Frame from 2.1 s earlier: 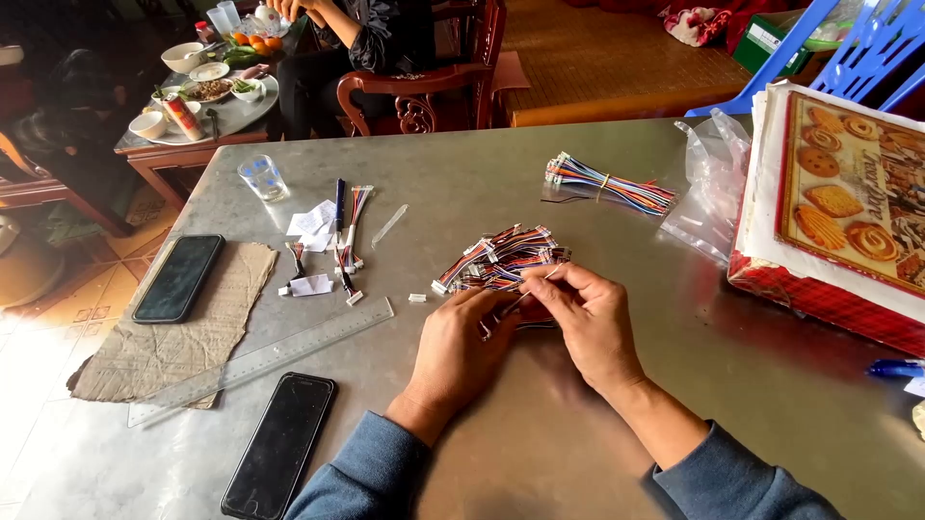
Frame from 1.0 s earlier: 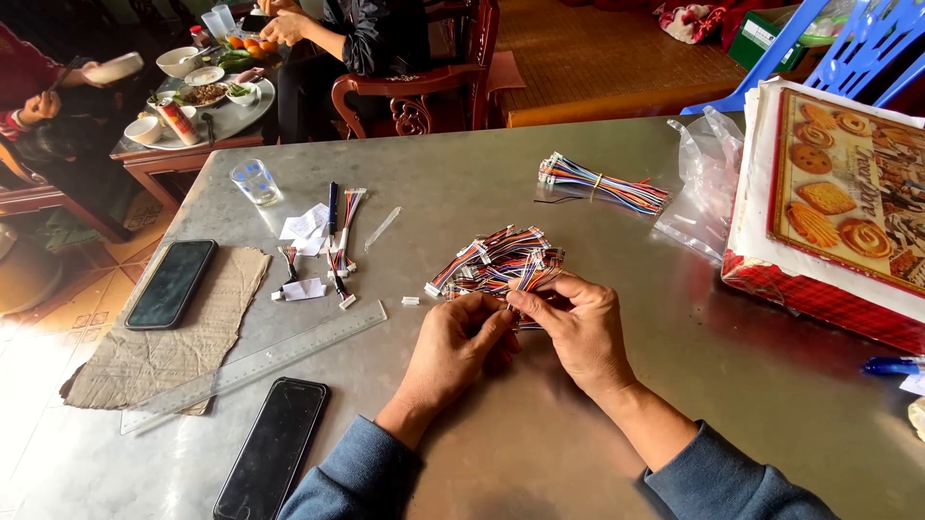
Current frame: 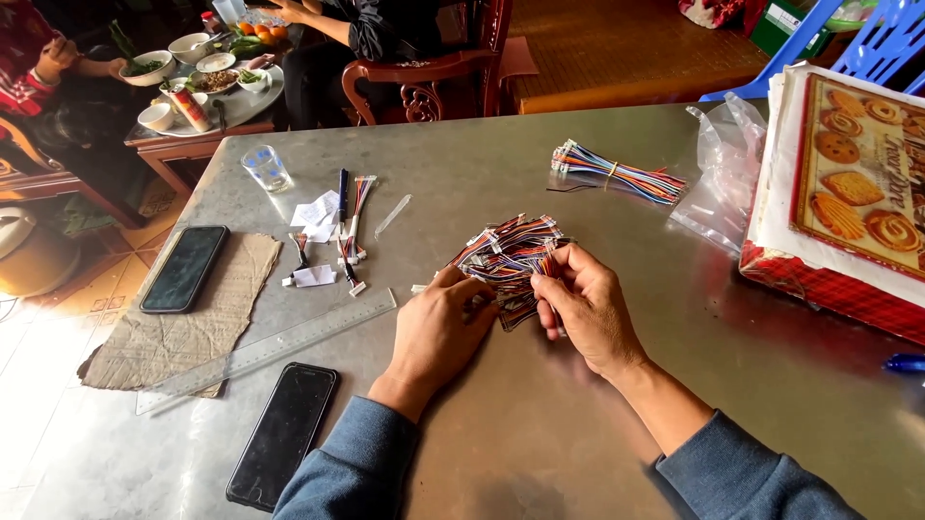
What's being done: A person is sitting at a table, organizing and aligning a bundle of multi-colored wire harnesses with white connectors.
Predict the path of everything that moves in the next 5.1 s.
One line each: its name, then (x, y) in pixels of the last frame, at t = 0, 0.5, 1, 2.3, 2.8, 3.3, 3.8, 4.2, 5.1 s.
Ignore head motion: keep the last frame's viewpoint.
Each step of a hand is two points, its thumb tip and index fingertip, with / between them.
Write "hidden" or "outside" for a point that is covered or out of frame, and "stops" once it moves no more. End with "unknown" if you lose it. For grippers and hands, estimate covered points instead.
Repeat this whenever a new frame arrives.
multi-colored wire harness: (548, 269) (534, 279) (529, 281) stops
left hand: (497, 310)/(492, 301) (490, 302)/(492, 286) (502, 281)/(502, 280) (499, 285)/(509, 269) (503, 287)/(510, 270) (505, 283)/(510, 275) (506, 292)/(512, 274) stops
right hand: (534, 275)/(536, 278) (529, 291)/(534, 288) (522, 293)/(530, 287) (514, 302)/(523, 295) (512, 302)/(523, 295) (516, 294)/(514, 292) (518, 294)/(525, 291) (521, 302)/(534, 297) (522, 306)/(535, 301)

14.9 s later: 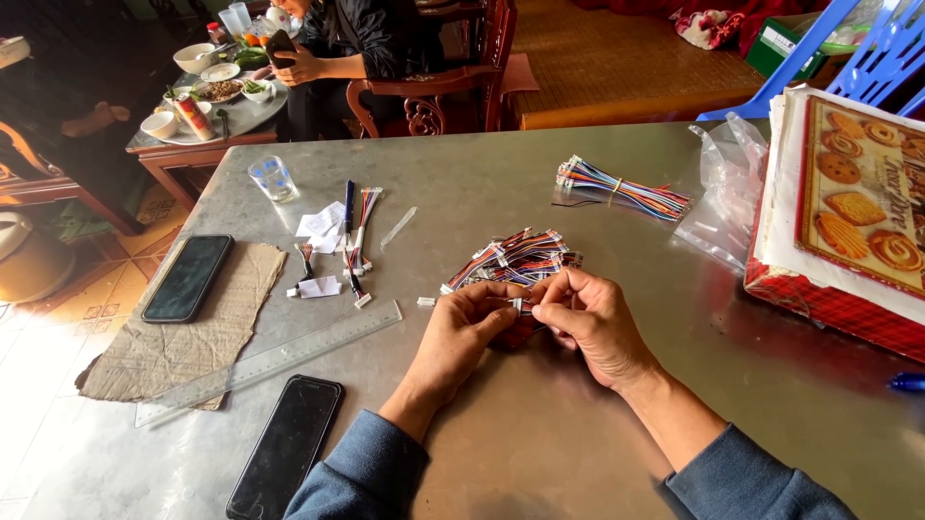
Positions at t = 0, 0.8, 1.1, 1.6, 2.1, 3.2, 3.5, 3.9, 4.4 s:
multi-colored wire harness: (536, 302) (535, 300) (629, 271) (661, 295) stops
multi-colored wire harness: hidden hidden (542, 326) (542, 326) (538, 323) (531, 344) (487, 306) (543, 291) (516, 275)
left hand: (519, 313)/(529, 294) (519, 311)/(525, 279) (463, 292)/(476, 272) (453, 301)/(460, 267) (467, 276)/(471, 303) (517, 347)/(512, 339) (504, 309)/(500, 294) (538, 331)/(519, 307) (522, 311)/(522, 311)
right hand: (534, 313)/(546, 312) (529, 310)/(539, 303) (621, 267)/(629, 262) (577, 294)/(572, 276) (549, 327)/(536, 305) (548, 293)/(548, 280) (577, 264)/(574, 263) (530, 293)/(538, 298) (516, 296)/(522, 301)

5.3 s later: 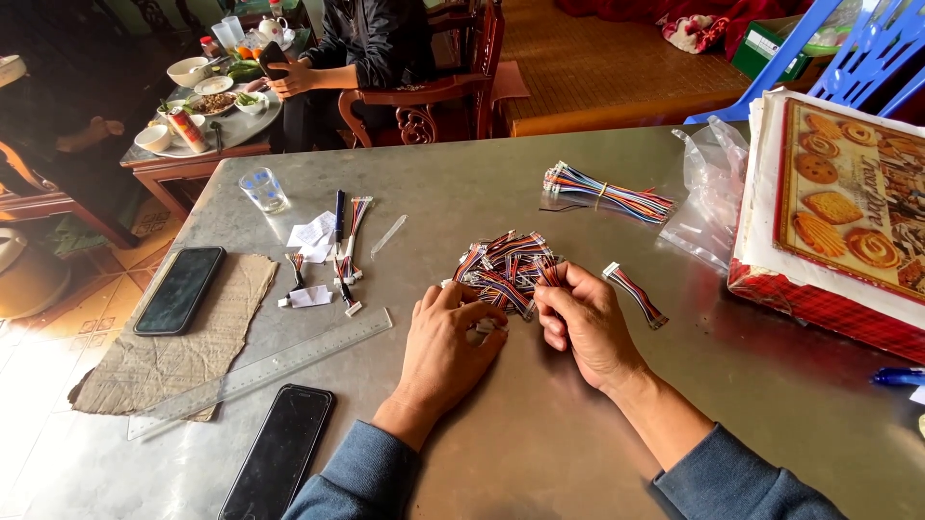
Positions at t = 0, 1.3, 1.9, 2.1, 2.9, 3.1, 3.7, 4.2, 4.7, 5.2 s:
multi-colored wire harness: (549, 277) (534, 294) (531, 296) stops
small white connector housing: (486, 328) (491, 296) (491, 298) (493, 298) (498, 302) stops
left hand: (500, 333)/(502, 324) (491, 297)/(492, 289) (491, 299)/(499, 289) (493, 302)/(501, 289) (505, 307)/(508, 299) (504, 315)/(508, 291) stops
right hand: (537, 290)/(538, 290) (512, 309)/(519, 309) (510, 310)/(515, 308) (509, 310)/(514, 309) (515, 312)/(518, 305) (518, 312)/(524, 308) (518, 317)/(522, 312) (516, 314)/(523, 309) (523, 321)/(531, 318) (524, 322)/(532, 320)

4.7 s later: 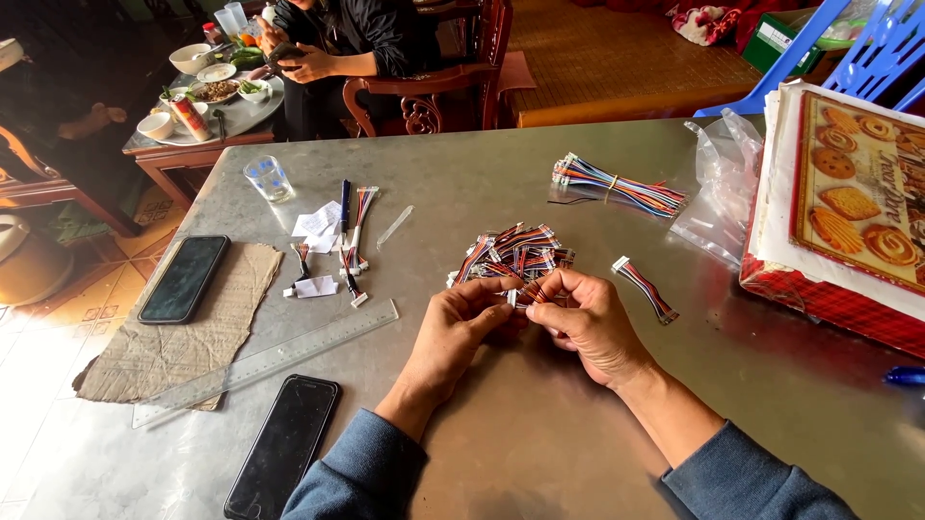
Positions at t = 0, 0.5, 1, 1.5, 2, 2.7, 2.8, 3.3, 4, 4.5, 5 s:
right hand: (532, 314)/(540, 312) (532, 315)/(541, 313) (513, 313)/(522, 304) (528, 310)/(538, 307) (522, 311)/(534, 307) (525, 306)/(534, 303) (528, 307)/(538, 304) (528, 311)/(541, 307) (519, 316)/(530, 311) (528, 310)/(542, 307) (522, 310)/(536, 307)

